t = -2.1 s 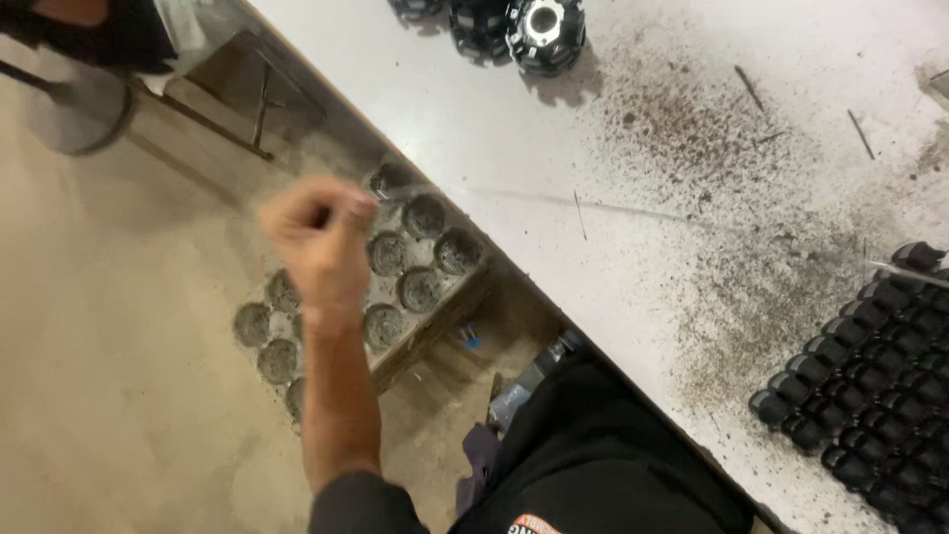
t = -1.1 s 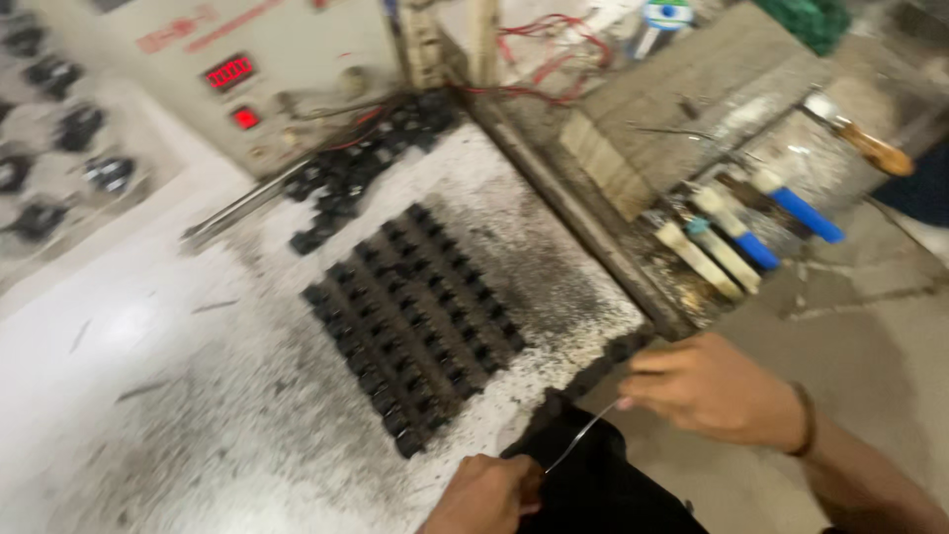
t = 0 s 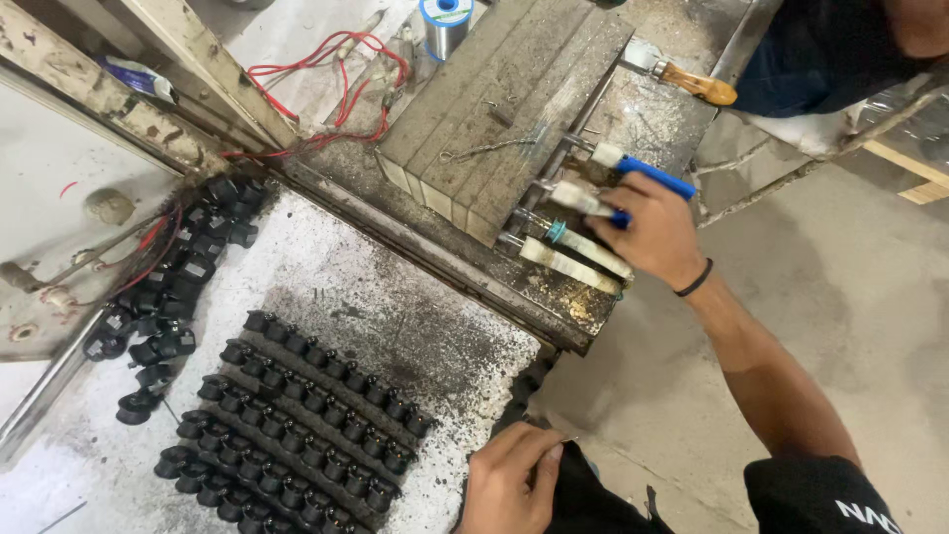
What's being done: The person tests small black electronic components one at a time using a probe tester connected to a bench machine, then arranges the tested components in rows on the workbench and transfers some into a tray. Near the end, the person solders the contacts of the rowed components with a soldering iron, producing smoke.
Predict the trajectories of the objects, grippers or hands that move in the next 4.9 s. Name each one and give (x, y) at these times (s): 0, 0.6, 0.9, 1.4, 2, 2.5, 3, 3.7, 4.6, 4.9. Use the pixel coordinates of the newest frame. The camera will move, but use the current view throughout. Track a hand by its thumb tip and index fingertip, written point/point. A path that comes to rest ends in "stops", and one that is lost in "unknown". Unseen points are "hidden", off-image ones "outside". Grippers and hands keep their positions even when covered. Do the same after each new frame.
blue-handled soldering iron: (581, 200) (611, 183) (611, 183) (611, 183) (611, 183) (611, 183) (591, 184) (486, 399) (526, 379) (589, 405)
white taped soldering iron: (564, 263) (564, 263) (564, 263) (650, 292) (797, 210) (613, 181) (605, 201) stops
soldering iron with teal collar: (584, 248) (595, 216) (594, 215) (598, 230) stops
thin solder wire: (566, 439) (565, 449) (569, 461) (554, 457) (565, 474) (560, 471) (569, 469) (525, 393) (526, 449) (419, 434)
left hand: (549, 446)/(554, 432) (550, 458)/(557, 443) (554, 468)/(563, 453) (546, 469)/(553, 456) (548, 481)/(556, 468) (545, 478)/(554, 465) (553, 480)/(562, 466) (528, 401)/(539, 393) (524, 464)/(539, 453) (407, 466)/(401, 436)
right hand: (591, 220)/(604, 195) (588, 224)/(599, 208) (582, 230)/(593, 209) (642, 301)/(661, 283) (774, 220)/(807, 222) (616, 192)/(627, 172) (594, 202)/(604, 176) (613, 260)/(612, 248) (604, 356)/(539, 330) (624, 414)/(606, 388)

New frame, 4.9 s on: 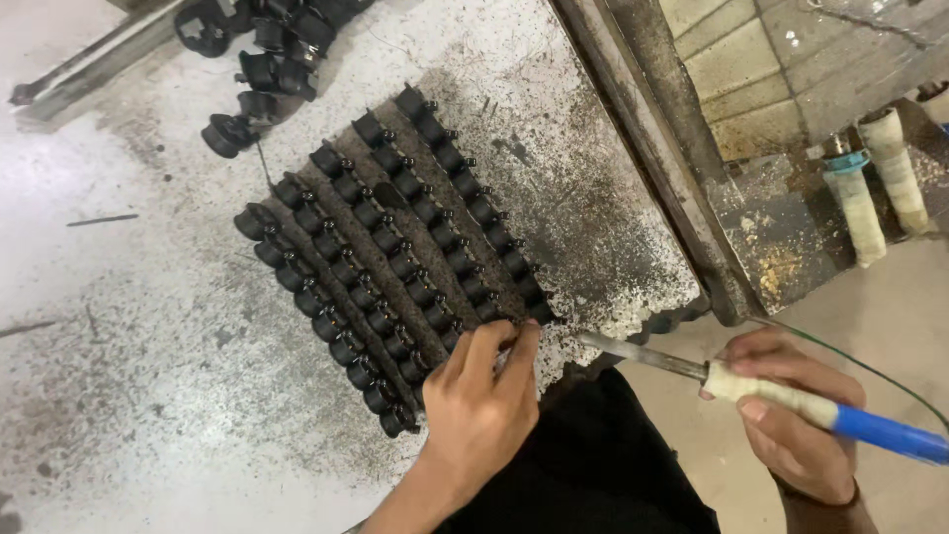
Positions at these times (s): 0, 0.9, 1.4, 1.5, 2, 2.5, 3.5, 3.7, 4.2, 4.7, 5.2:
blue-handled soldering iron: (771, 396) (732, 412) (758, 372) (754, 373) (703, 390) (686, 380) (677, 344) (707, 283) (673, 291) (670, 271) (658, 243)
thin solder wire: (546, 326) (563, 328) (544, 314) (542, 310) (555, 304) (559, 301) (538, 272) (503, 298) (527, 254) (508, 269) (510, 229)
left hand: (513, 350)/(530, 320) (545, 374)/(553, 337) (506, 351)/(514, 309) (516, 347)/(526, 304) (538, 350)/(543, 311) (544, 337)/(545, 306) (525, 311)/(532, 279) (490, 302)/(493, 267) (498, 299)/(509, 260) (493, 301)/(504, 260) (480, 274)/(490, 232)
right hand: (756, 407)/(747, 372) (704, 418)/(712, 398) (756, 371)/(760, 340) (747, 383)/(753, 352) (691, 397)/(698, 382) (675, 377)/(687, 353) (676, 368)/(691, 333) (709, 307)/(713, 275) (670, 313)/(690, 278) (670, 299)/(680, 271) (671, 266)/(690, 241)

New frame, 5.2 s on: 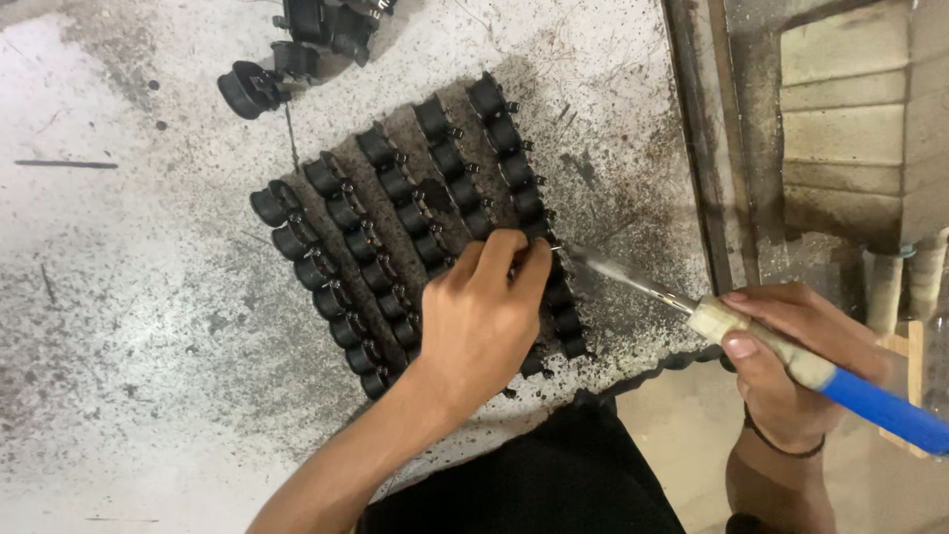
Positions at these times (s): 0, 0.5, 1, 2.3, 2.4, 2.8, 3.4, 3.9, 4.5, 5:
blue-handled soldering iron: (759, 341) (790, 330) (753, 309) (749, 268) (782, 249) (748, 219) (785, 204) (748, 165) (780, 169) (683, 186)
thin solder wire: (556, 248) (562, 291) (551, 219) (537, 184) (541, 191) (524, 146) (515, 151) (516, 102) (414, 78) (471, 123)
left hand: (513, 288)/(535, 248) (527, 305)/(544, 268) (510, 253)/(527, 226) (501, 239)/(522, 197) (488, 213)/(519, 178) (476, 181)/(494, 161) (465, 154)/(487, 140) (468, 148)/(484, 131) (385, 108)/(388, 85) (438, 169)/(448, 139)
right hand: (724, 329)/(739, 299) (746, 313)/(753, 279) (714, 293)/(733, 266) (709, 257)/(731, 213) (737, 230)/(743, 189) (718, 206)/(725, 176) (726, 183)/(736, 146) (705, 148)/(715, 114) (728, 152)/(732, 112) (642, 168)/(650, 142)

